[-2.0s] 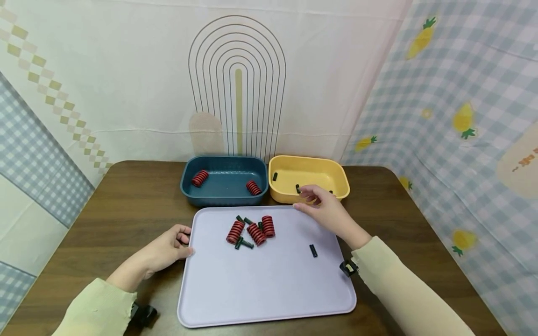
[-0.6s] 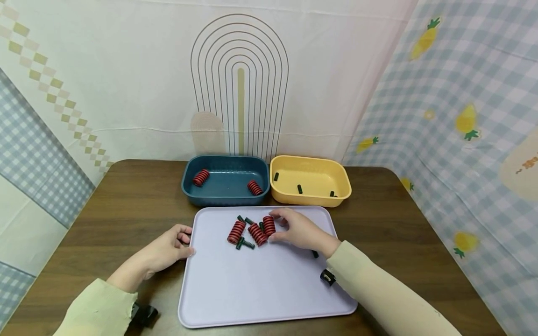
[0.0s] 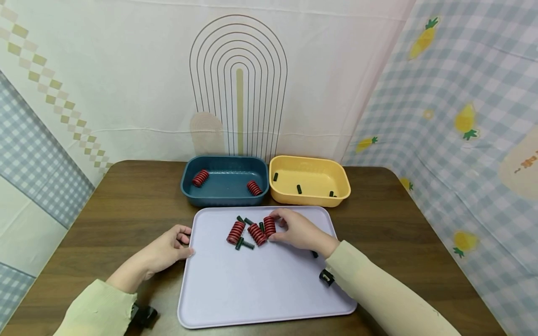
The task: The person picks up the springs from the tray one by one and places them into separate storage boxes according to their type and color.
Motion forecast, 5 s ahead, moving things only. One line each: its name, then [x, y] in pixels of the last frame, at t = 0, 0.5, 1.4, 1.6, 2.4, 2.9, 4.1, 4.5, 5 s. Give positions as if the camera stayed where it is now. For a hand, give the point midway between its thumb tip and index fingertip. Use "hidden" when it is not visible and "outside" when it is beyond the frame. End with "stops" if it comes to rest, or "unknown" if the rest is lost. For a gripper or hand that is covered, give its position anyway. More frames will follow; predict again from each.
large red spring: [270, 227] [273, 225] [264, 200] [259, 192] [245, 184] [244, 185] [234, 172] stops
right hand: [270, 227] [274, 225] [266, 202] [260, 192] [246, 184] [245, 185] [259, 192] [277, 206] [295, 223]

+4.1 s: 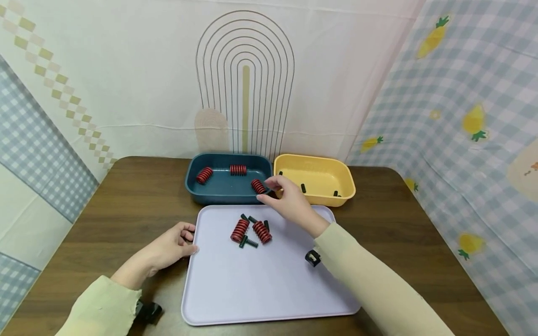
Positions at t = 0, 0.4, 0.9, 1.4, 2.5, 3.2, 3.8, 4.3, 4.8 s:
small dark green spring: [318, 252] [318, 252] [318, 252] [318, 252] [317, 249] [317, 246] [316, 245] [320, 231] [328, 194]
right hand: [263, 190] [282, 205] [300, 222] [312, 238] [317, 250] [317, 249] [316, 248] [319, 233] [326, 196]

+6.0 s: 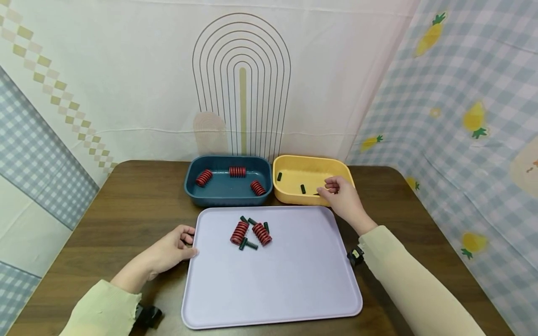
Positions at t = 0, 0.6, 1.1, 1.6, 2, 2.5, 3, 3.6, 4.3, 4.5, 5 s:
large red spring: [262, 234] [262, 234] [262, 234] [262, 234] [262, 234] [261, 234] [260, 235] [260, 225] [252, 187] [247, 184] [242, 185]
right hand: [324, 186] [312, 186] [289, 202] [269, 224] [262, 233] [259, 234] [258, 235] [260, 225] [252, 187] [247, 183] [242, 186]

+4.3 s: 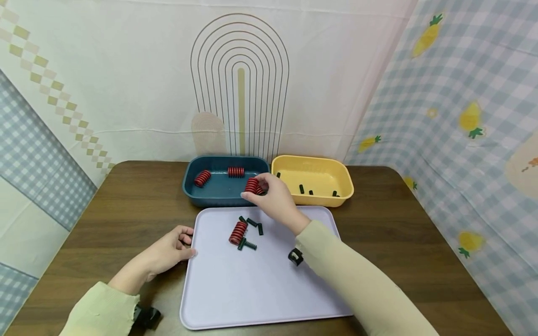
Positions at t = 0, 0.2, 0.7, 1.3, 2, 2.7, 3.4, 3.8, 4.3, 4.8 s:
large red spring: [251, 187] [246, 184] [241, 185] [238, 188] [222, 184] stops
small dark green spring: [261, 229] [261, 229] [261, 229] [261, 229] [261, 229] [261, 229] [260, 228] [260, 229] [259, 226] [272, 214]
right hand: [251, 187] [246, 183] [241, 186] [239, 187] [246, 190] [258, 219] [260, 230] [260, 229] [260, 228] [273, 215]

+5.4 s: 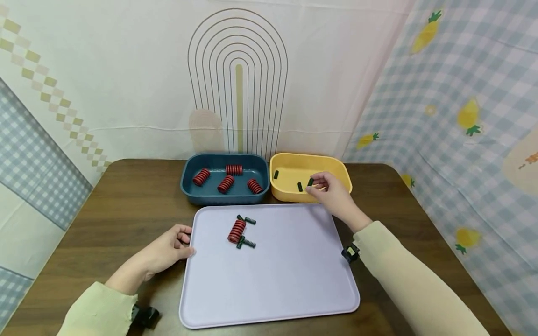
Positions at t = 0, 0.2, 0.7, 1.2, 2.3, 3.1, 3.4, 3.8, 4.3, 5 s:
small dark green spring: [310, 182] [319, 181] [323, 182] [322, 183] [322, 185] [315, 192] hidden hidden hidden hidden
right hand: [310, 184] [319, 182] [323, 184] [323, 184] [322, 184] [323, 183] [311, 183] [276, 203] [257, 218] [255, 224]

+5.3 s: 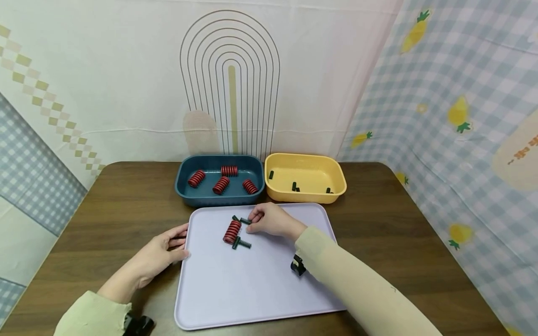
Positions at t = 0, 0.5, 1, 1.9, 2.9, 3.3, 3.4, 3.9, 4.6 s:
small dark green spring: [245, 221] [245, 221] [245, 220] [285, 192] [310, 184] [310, 186] [306, 189] stops
right hand: [250, 225] [251, 224] [251, 222] [291, 193] [316, 184] [317, 184] [317, 184] [312, 184] [263, 217]

